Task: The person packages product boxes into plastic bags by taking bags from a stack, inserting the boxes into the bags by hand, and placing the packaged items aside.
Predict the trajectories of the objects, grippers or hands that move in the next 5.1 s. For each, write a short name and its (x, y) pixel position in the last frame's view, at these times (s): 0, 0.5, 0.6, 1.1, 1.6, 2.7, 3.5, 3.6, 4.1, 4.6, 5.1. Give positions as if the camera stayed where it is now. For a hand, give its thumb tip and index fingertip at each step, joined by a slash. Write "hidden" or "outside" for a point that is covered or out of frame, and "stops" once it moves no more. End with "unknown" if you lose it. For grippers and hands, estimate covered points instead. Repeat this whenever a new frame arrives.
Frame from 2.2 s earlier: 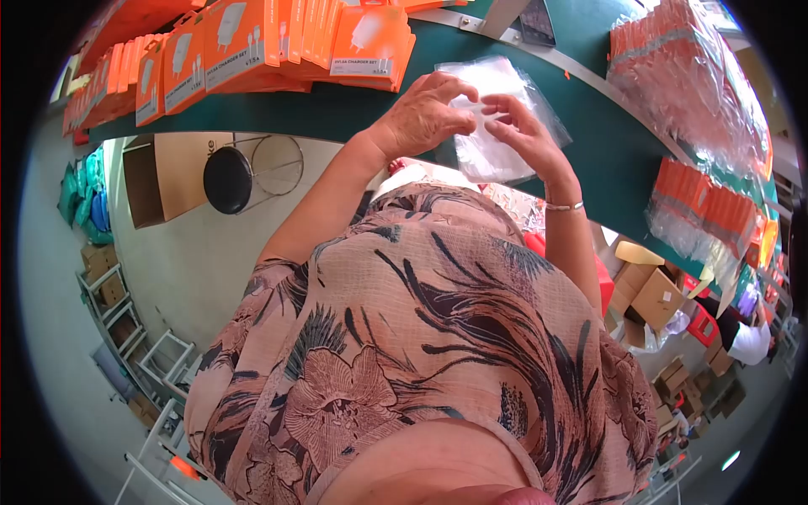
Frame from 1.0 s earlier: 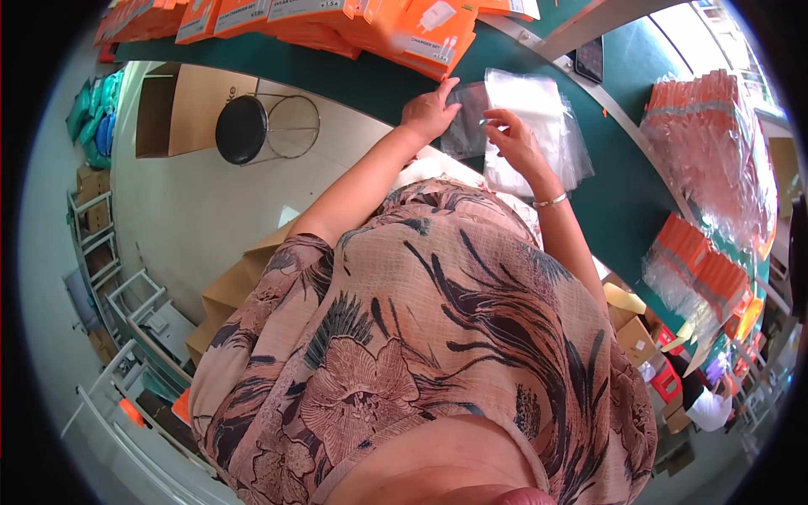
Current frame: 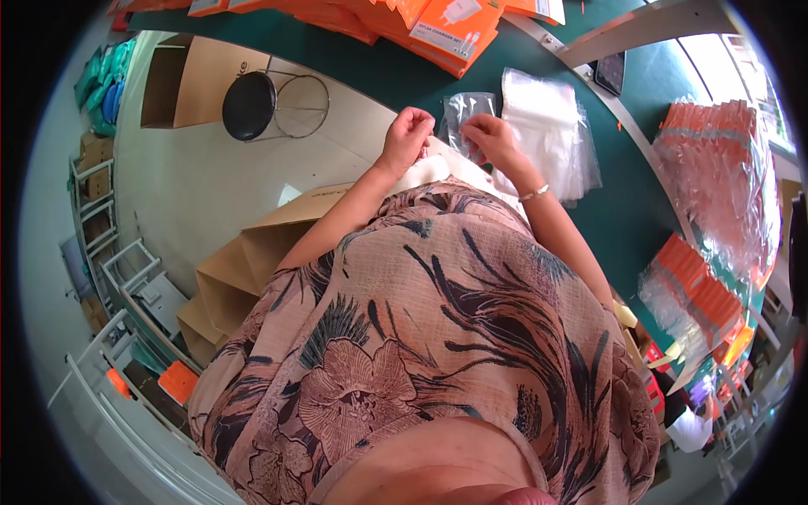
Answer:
orange charger box: (454, 23) (454, 23) (454, 23) (454, 24) (520, 34) (507, 177) (512, 165) (513, 165) (521, 180) (529, 186) (529, 182)
clear plastic bag: (467, 124) (439, 101) (432, 94) (468, 125) (474, 123) (471, 108) (477, 114) (484, 119) (505, 141) (519, 169) (519, 179)
left hand: (435, 123)/(430, 122) (407, 80)/(398, 81) (408, 77)/(398, 76) (467, 115)/(461, 110) (470, 114)/(465, 112) (489, 131)/(488, 126) (484, 163)/(474, 158) (489, 169)/(480, 158) (503, 171)/(490, 155) (504, 193)/(503, 178) (509, 201)/(506, 189)
right hand: (462, 128)/(464, 130) (492, 55)/(495, 58) (470, 17)/(489, 20) (456, 26)/(474, 37) (540, 38)/(532, 38) (516, 156)/(513, 127) (529, 161)/(534, 147) (529, 165)/(536, 155) (559, 168)/(545, 160) (539, 192)/(526, 178) (543, 176)/(533, 165)

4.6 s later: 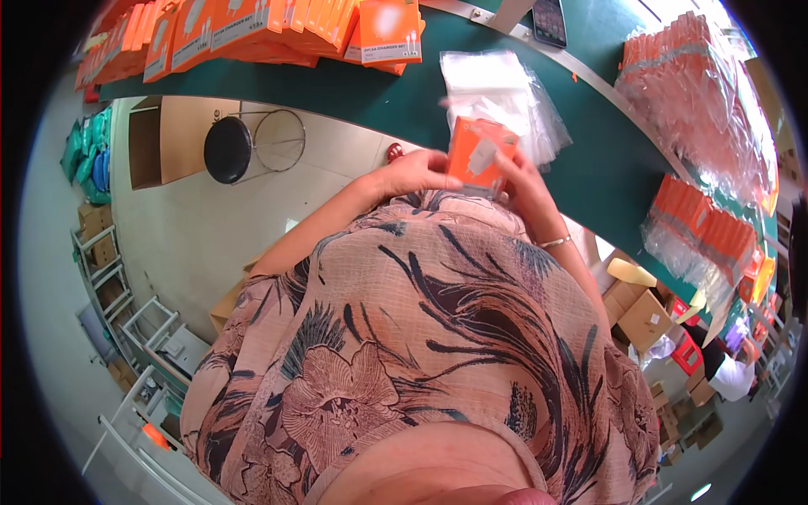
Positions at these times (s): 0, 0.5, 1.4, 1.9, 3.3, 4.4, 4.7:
orange charger box: (480, 157) (483, 154) (472, 165) (475, 162) (698, 210) (709, 216) (709, 216)
clear plastic bag: (477, 146) (483, 157) (471, 169) (474, 169) (687, 220) (702, 231) (702, 231)
clear plastic bag: hidden hidden hidden hidden (538, 126) (497, 124) (492, 125)
left hand: (460, 171)/(460, 158) (470, 179)/(467, 169) (479, 137)/(478, 128) (457, 154)/(454, 143) (603, 170)/(601, 165) (498, 118)/(489, 117) (500, 114)/(492, 110)
right hand: (492, 160)/(480, 152) (498, 145)/(489, 139) (486, 154)/(481, 135) (488, 152)/(485, 136) (711, 230)/(718, 229) (520, 147)/(514, 156) (504, 121)/(502, 130)

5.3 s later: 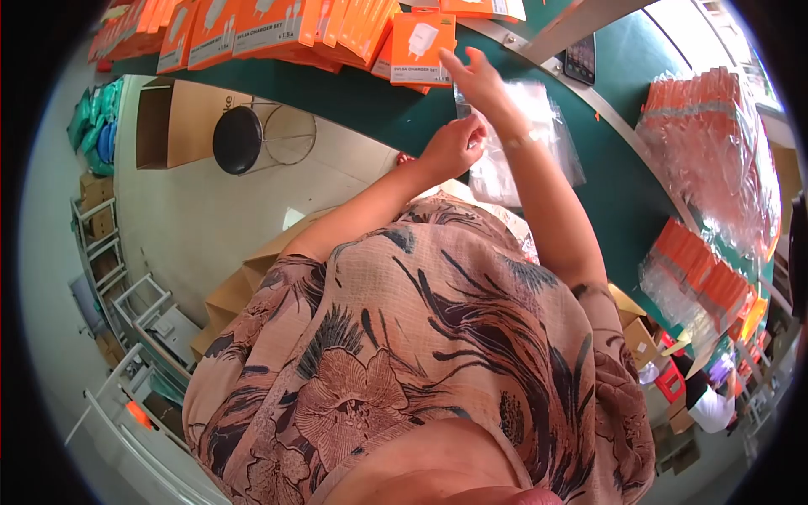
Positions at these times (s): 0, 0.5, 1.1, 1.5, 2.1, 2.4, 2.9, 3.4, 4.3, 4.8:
orange charger box: (422, 49) (548, 183) (524, 210) (523, 202) (516, 202) (515, 199) (515, 185) (505, 197) (518, 210) (522, 206)
clear plastic bag: (497, 149) (503, 155) (528, 153) (526, 150) (520, 158) (519, 156) (516, 162) (506, 193) (518, 212) (521, 211)
left hand: (484, 143)/(480, 136) (501, 151)/(499, 147) (503, 171)/(504, 166) (484, 157)/(481, 156) (480, 176)/(482, 173) (468, 168)/(472, 165) (477, 195)/(476, 183) (493, 210)/(494, 197) (517, 176)/(516, 167) (520, 163)/(514, 161)
right hand: (444, 56)/(465, 55) (573, 167)/(574, 138) (535, 202)/(539, 179) (536, 199)/(545, 178) (532, 196)/(536, 178) (534, 192)/(535, 174) (529, 186)/(536, 175) (518, 205)/(513, 197) (512, 219)/(515, 180) (526, 209)/(525, 184)

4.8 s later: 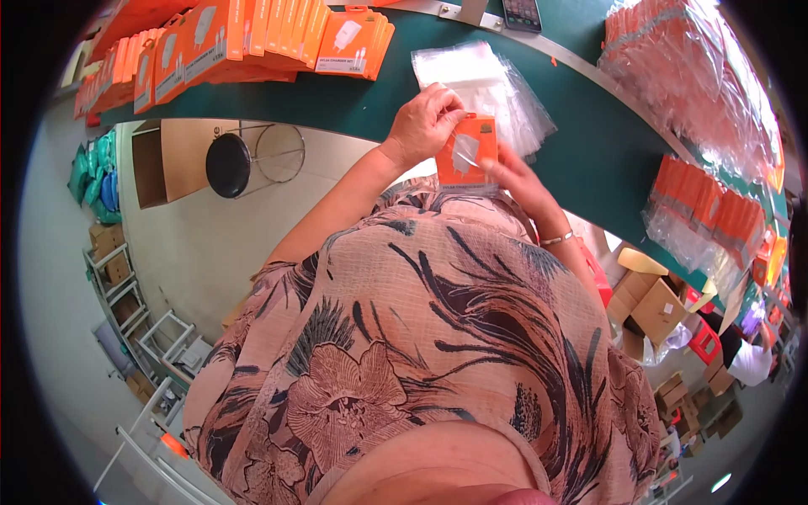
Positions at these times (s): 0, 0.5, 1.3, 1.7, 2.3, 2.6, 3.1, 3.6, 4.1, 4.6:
orange charger box: (467, 153) (468, 155) (482, 79) (480, 77) (539, 124) (667, 170) (715, 212) (712, 209) (712, 209) hidden
clear plastic bag: (467, 158) (468, 160) (490, 91) (494, 93) (540, 141) (659, 186) (708, 226) (705, 226) (705, 226) hidden
clear plastic bag: hidden hidden hidden hidden hidden hidden (475, 107) (475, 107) (469, 121) (461, 116)
left hand: (462, 114)/(455, 113) (464, 114)/(457, 114) (436, 29)/(437, 35) (430, 30)/(432, 35) (532, 63)/(530, 62) (592, 168)/(586, 157) (556, 169)/(553, 166) (466, 133)/(464, 127) (468, 122)/(459, 120) (446, 117)/(437, 112)
right hand: (481, 159)/(479, 137) (488, 143)/(487, 135) (499, 118)/(495, 120) (518, 121)/(516, 121) (556, 141)/(556, 123) (680, 193)/(678, 181) (711, 211)/(726, 216) (612, 153)/(614, 142) (478, 138)/(474, 142) (472, 138)/(475, 146)

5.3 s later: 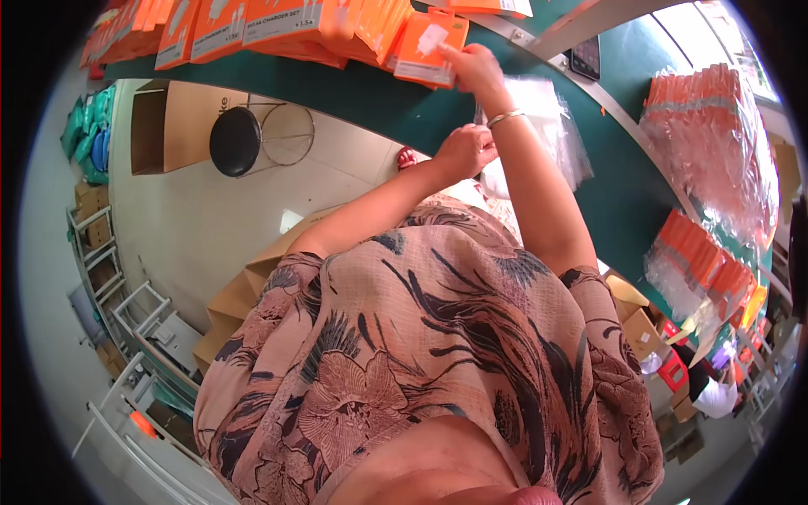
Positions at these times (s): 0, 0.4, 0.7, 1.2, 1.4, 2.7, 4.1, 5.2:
orange charger box: (429, 49) (557, 184) (522, 210) (526, 201) (527, 200) (534, 185) (511, 194) (530, 204)
clear plastic bag: (511, 145) (514, 153) (528, 133) (512, 123) (512, 122) (549, 122) (511, 155) (528, 205)
left hand: (495, 151)/(492, 144) (508, 147)/(509, 143) (523, 153)/(520, 147) (521, 158)/(517, 153) (516, 160)/(516, 154) (535, 153)/(529, 142) (507, 173)/(502, 168) (537, 172)/(539, 159)
right hand: (439, 51)/(458, 65) (569, 176)/(571, 148) (533, 202)/(543, 165) (537, 193)/(548, 158) (539, 193)/(545, 164) (543, 183)/(554, 163) (538, 194)/(537, 192) (536, 205)/(542, 172)

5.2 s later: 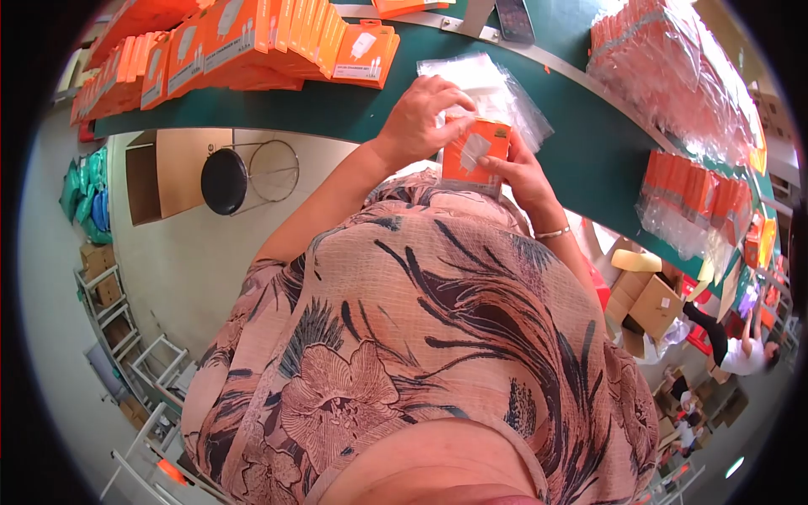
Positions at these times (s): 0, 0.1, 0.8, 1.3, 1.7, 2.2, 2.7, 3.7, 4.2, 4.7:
orange charger box: (475, 155) (473, 154) (432, 46) (549, 70) (643, 137) (711, 191) (715, 195) (715, 195) hidden hidden
clear plastic bag: (475, 158) (473, 158) (444, 72) (555, 103) (638, 165) (702, 207) (710, 212) (710, 212) hidden hidden
clear plastic bag: hidden hidden (483, 122) (483, 122) (483, 122) (483, 122) (483, 122) (468, 129) (467, 122) (473, 116)
left hand: (467, 119)/(466, 108) (471, 116)/(471, 107) outside (534, 2)/(523, 7) (652, 83)/(643, 81) (720, 166)/(712, 155) (558, 143)/(559, 136) (472, 120)/(462, 117) (436, 116)/(431, 114) (446, 134)/(448, 125)
right hand: (483, 156)/(484, 127) (480, 156)/(480, 124) (512, 185)/(508, 184) (545, 176)/(535, 163) (576, 205)/(571, 197) (632, 252)/(629, 245) (570, 178)/(563, 174) (480, 131)/(480, 141) (465, 65)/(469, 62) (364, 54)/(388, 55)

